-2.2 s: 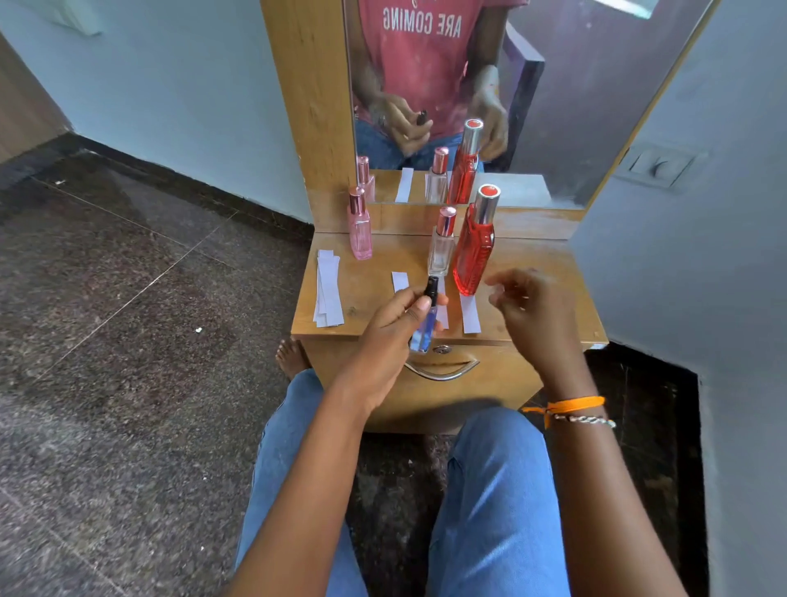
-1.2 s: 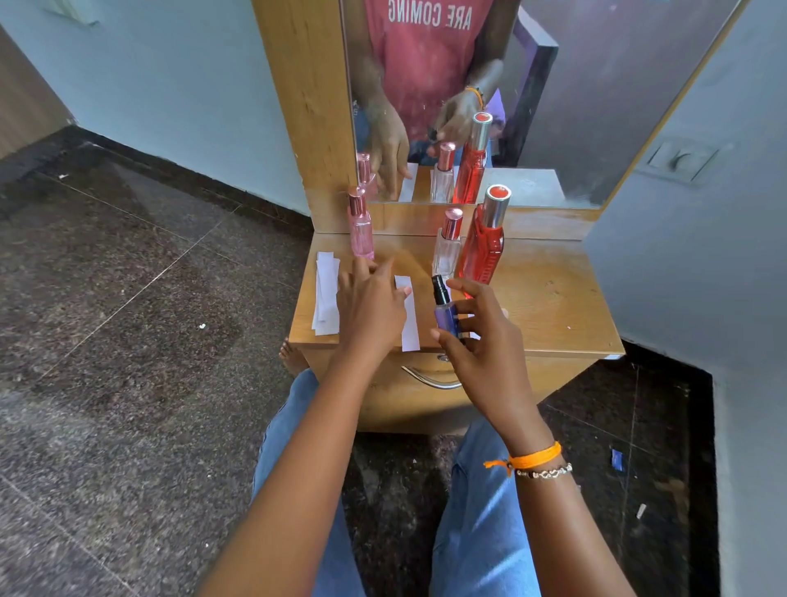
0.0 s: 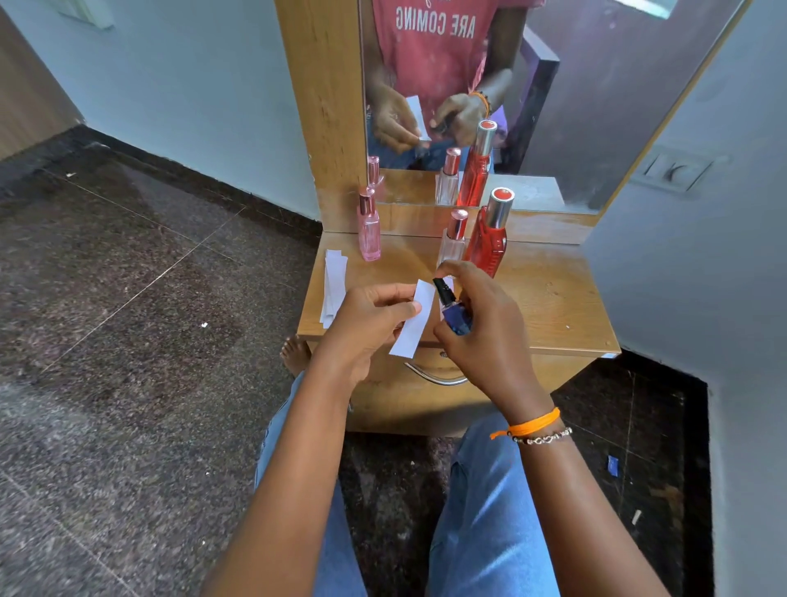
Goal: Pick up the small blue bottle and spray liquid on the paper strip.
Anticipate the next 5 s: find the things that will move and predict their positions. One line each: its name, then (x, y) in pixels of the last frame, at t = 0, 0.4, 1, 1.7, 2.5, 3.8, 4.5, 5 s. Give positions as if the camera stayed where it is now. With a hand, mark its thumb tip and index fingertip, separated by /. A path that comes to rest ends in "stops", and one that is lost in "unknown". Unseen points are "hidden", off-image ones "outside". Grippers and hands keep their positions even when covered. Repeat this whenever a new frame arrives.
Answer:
small blue spray bottle: (454, 313) (451, 314) (451, 315) (459, 319) (462, 335) (461, 332) (446, 321) (438, 325)
small clear cap: hidden hidden hidden hidden hidden (507, 311) (490, 284) (448, 280)
white paper strip: (414, 319) (412, 326) (415, 328) (421, 336) (416, 300) stops
left hand: (418, 303)/(427, 287) (424, 302)/(429, 282) (427, 306)/(432, 285) (433, 315)/(440, 295) (416, 276)/(409, 265) (466, 328)/(467, 320) (447, 314)/(459, 299) (441, 311)/(452, 295)
right hand: (440, 320)/(436, 270) (438, 315)/(429, 278) (432, 314)/(428, 281) (431, 322)/(436, 296) (447, 345)/(446, 304) (488, 299)/(492, 301) (488, 284)/(499, 269) (424, 362)/(447, 269)

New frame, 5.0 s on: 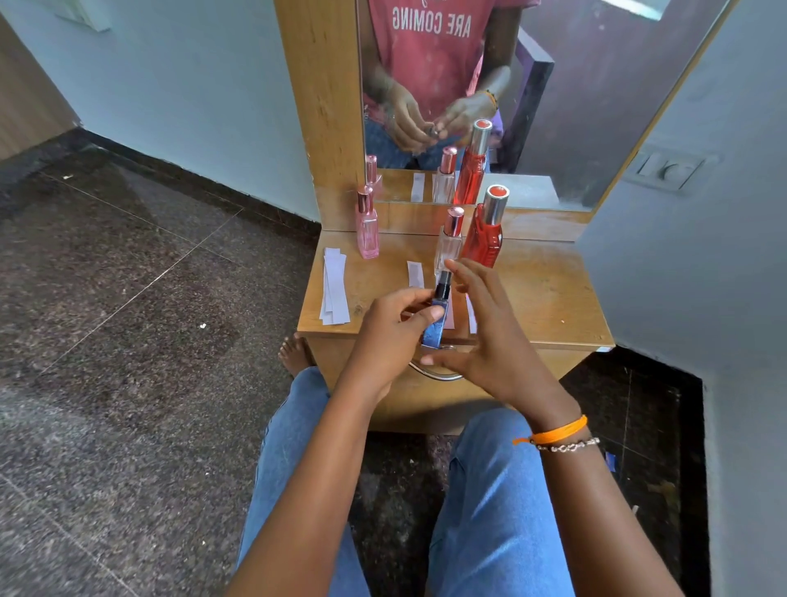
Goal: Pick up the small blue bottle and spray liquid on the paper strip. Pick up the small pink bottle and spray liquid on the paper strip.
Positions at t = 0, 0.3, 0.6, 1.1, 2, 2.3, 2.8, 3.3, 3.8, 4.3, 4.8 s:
small blue spray bottle: (435, 320) (444, 325) (433, 310) (413, 262) (414, 259) (416, 256) stops
small clear cap: (445, 276) (457, 281) (442, 279) (419, 235) hidden hidden (420, 226) stops
white paper strip: hidden hidden hidden hidden hidden hidden (333, 284) (337, 286) (346, 281) (351, 291) (348, 295)
left hand: (438, 306)/(449, 290) (445, 312)/(452, 294) (432, 309)/(421, 275) (394, 299)/(389, 260) (380, 303)/(389, 275) (343, 311)/(353, 283) (335, 310)/(328, 289) (333, 308)/(327, 287) (333, 311)/(327, 288) (346, 284)/(338, 267) (342, 288)/(336, 275)
right hand: (422, 356)/(443, 265) (429, 342)/(458, 268) (416, 343)/(438, 254) (422, 246)/(411, 242) (411, 225)/(401, 220) (372, 249)/(361, 240) (337, 287)/(350, 297) (338, 282)/(350, 296) (354, 283)/(355, 280) (362, 286)/(373, 279) (366, 216)/(381, 196)

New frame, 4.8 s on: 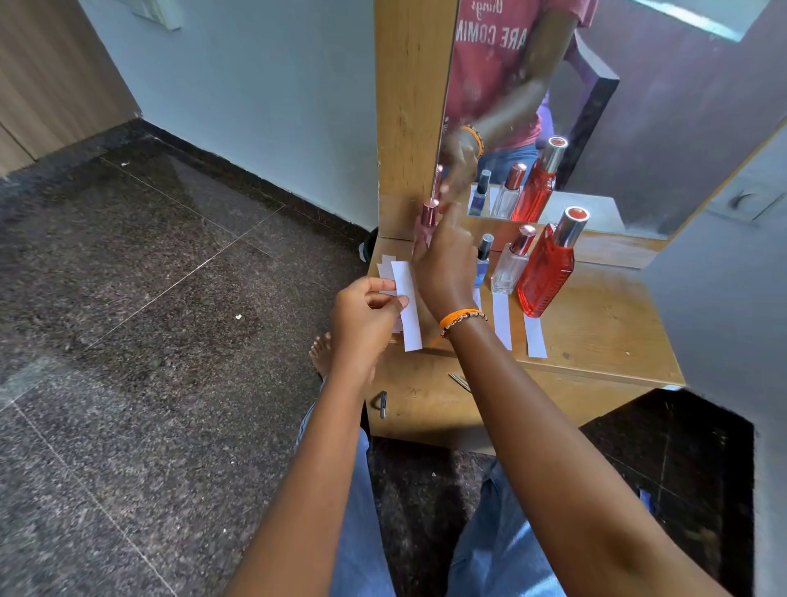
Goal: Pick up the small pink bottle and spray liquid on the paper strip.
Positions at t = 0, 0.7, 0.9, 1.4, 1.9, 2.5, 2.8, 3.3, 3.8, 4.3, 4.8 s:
white paper strip: (407, 305) (551, 351) (571, 341) (584, 343) (595, 320) (595, 320) (595, 320) (595, 320) (610, 345) (620, 369) (584, 378)
small pink perfume bottle: (423, 241) (625, 316) (645, 327) (614, 342) (572, 354) (567, 365) (585, 361) (619, 375) (635, 375) (636, 392) (616, 372)
metallic pink cap: (430, 213) (667, 293) (688, 306) (649, 312) (614, 331) (634, 345) (647, 349) hidden hidden hidden hidden
left hand: (401, 297)/(396, 284) (546, 345)/(561, 339) (557, 338)/(576, 327) (586, 326)/(590, 316) (618, 352)/(611, 333) (602, 356)/(589, 336) (609, 344)/(610, 328) (574, 330)/(581, 294) (584, 340)/(589, 312) (601, 362)/(587, 363) (570, 346)/(570, 370)
right hand: (430, 227)/(447, 208) (630, 302)/(686, 288) (648, 313)/(705, 301) (625, 339)/(649, 317) (595, 329)/(606, 325) (640, 350)/(634, 333) (655, 342)/(659, 316) (613, 380)/(646, 346) (639, 378)/(641, 343) (622, 376)/(655, 322) (598, 380)/(608, 320)

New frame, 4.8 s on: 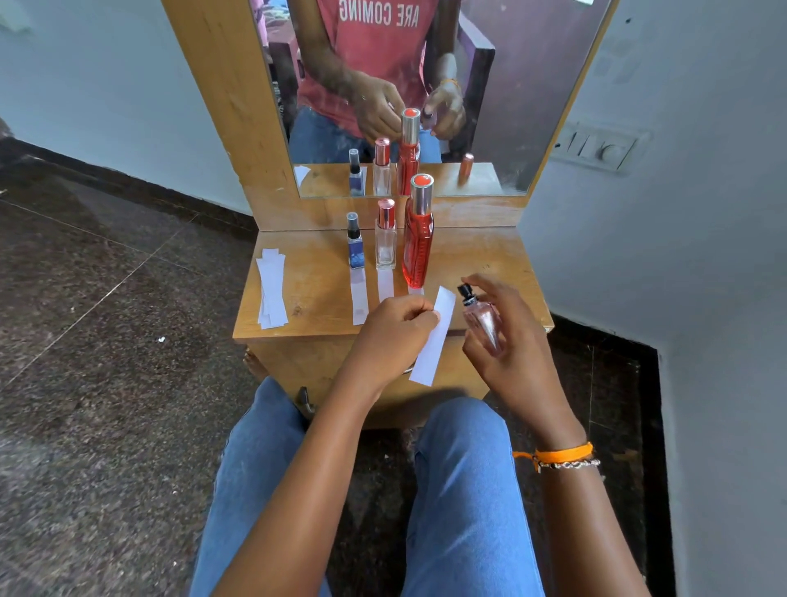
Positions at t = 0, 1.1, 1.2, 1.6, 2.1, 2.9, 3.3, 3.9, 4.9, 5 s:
white paper strip: (434, 336) (439, 323) (446, 315) (446, 311) (450, 313) (452, 291) (454, 290) (437, 286) stops
small pink perfume bottle: (484, 325) (488, 314) (483, 317) (487, 315) (492, 323) (497, 321) (501, 321) (494, 322) (462, 318) (460, 319)
left hand: (436, 308)/(439, 330) (441, 304)/(445, 317) (447, 300)/(446, 316) (443, 295)/(441, 291) (457, 309)/(449, 288) (451, 296)/(445, 269) (450, 303)/(449, 276) (462, 292)/(470, 272) (462, 322)/(461, 287) (460, 322)/(461, 287)
right hand: (466, 336)/(463, 277) (471, 311)/(478, 266) (465, 314)/(477, 269) (467, 314)/(489, 271) (469, 321)/(493, 277) (472, 318)/(495, 275) (476, 320)/(498, 276) (480, 301)/(504, 267) (485, 269)/(488, 244) (479, 278)/(478, 249)

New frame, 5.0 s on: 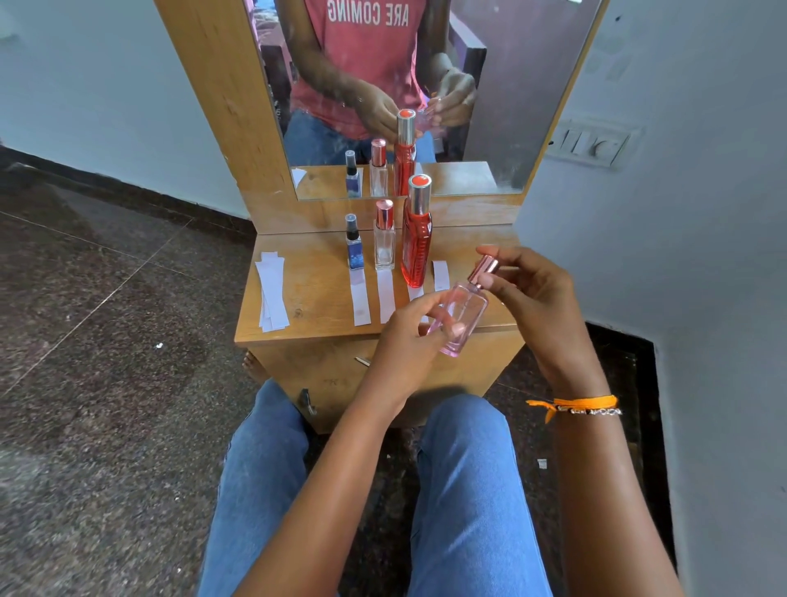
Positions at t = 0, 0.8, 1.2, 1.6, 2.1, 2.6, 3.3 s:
small pink perfume bottle: (460, 318) (461, 319) (467, 265) (451, 246) (450, 244) (448, 248) (443, 249)
metallic pink cap: (483, 270) (479, 276) (492, 229) (465, 211) (462, 210) (458, 214) (448, 218)
left hand: (460, 320)/(460, 286) (467, 322)/(459, 288) (429, 307)/(433, 276) (409, 305)/(420, 277) (424, 320)/(440, 290) (430, 322)/(443, 294) (417, 322)/(427, 293)
right hand: (478, 276)/(476, 248) (466, 318)/(465, 290) (468, 257)/(482, 254) (446, 237)/(459, 237) (442, 236)/(456, 235) (441, 240)/(454, 238) (436, 252)/(459, 245)

